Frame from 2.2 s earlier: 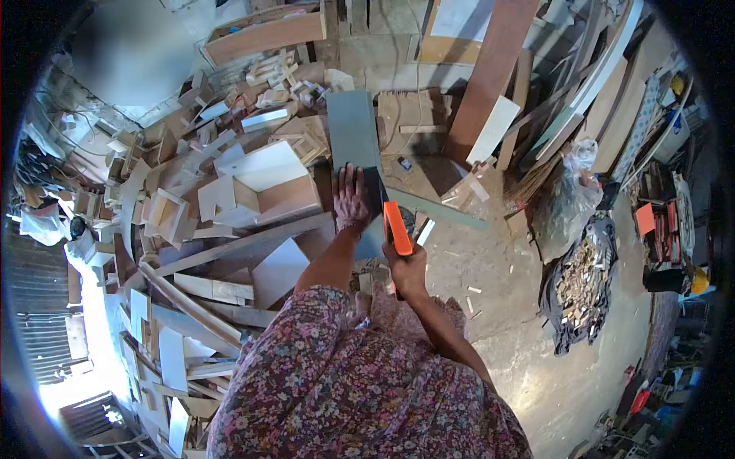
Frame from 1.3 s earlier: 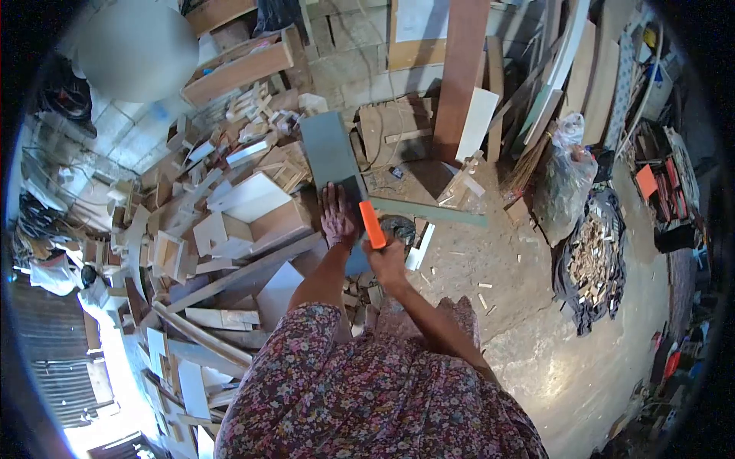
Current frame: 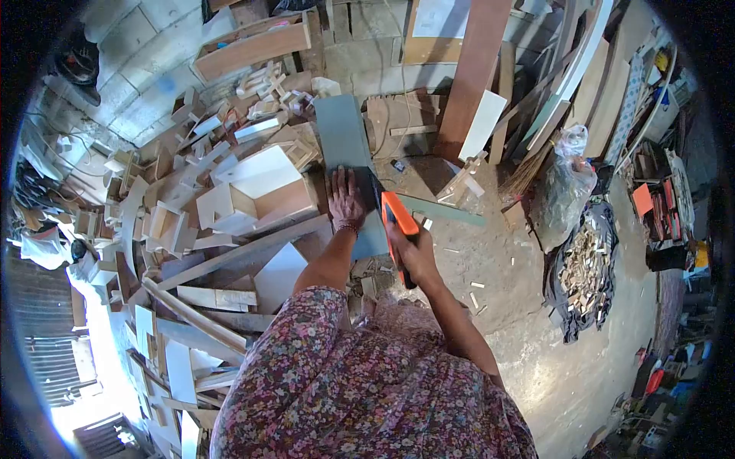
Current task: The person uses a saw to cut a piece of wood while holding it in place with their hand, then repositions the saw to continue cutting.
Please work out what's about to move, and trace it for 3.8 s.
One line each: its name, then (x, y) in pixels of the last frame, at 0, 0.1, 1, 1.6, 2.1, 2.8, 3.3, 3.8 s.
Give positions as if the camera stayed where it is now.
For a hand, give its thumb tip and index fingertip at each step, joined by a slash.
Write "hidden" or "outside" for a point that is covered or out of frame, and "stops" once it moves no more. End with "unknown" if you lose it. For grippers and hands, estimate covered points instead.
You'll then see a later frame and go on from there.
hand saw with orange handle: (390, 203) (393, 216) (386, 196) (386, 209) (381, 201) (396, 227) (386, 203) (384, 204)
right hand: (389, 226)/(392, 227) (391, 244)/(395, 244) (388, 219)/(392, 227) (386, 237)/(390, 236) (377, 230)/(380, 230) (395, 264)/(396, 257) (383, 233)/(387, 232) (379, 234)/(384, 230)

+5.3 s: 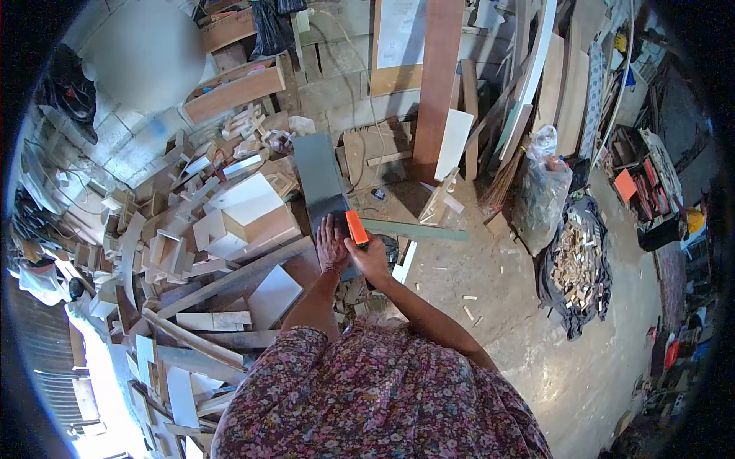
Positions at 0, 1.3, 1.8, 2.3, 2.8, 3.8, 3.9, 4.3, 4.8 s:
hand saw with orange handle: (353, 219) (363, 230) (361, 230) (360, 230) (361, 230) (368, 241) (363, 229) (359, 228) (373, 247)
left hand: (346, 237)/(335, 218) (344, 228)/(334, 209) (342, 224)/(331, 209) (340, 226)/(331, 208) (340, 223)/(332, 209) (340, 222)/(332, 207) (345, 226)/(335, 207) (341, 225)/(332, 208) (339, 224)/(335, 207)
right hand: (345, 239)/(354, 236) (363, 258)/(366, 256) (361, 253)/(365, 249) (359, 253)/(362, 252) (360, 253)/(364, 252) (369, 267)/(373, 264) (363, 254)/(368, 252) (358, 252)/(364, 249) (373, 276)/(377, 271)

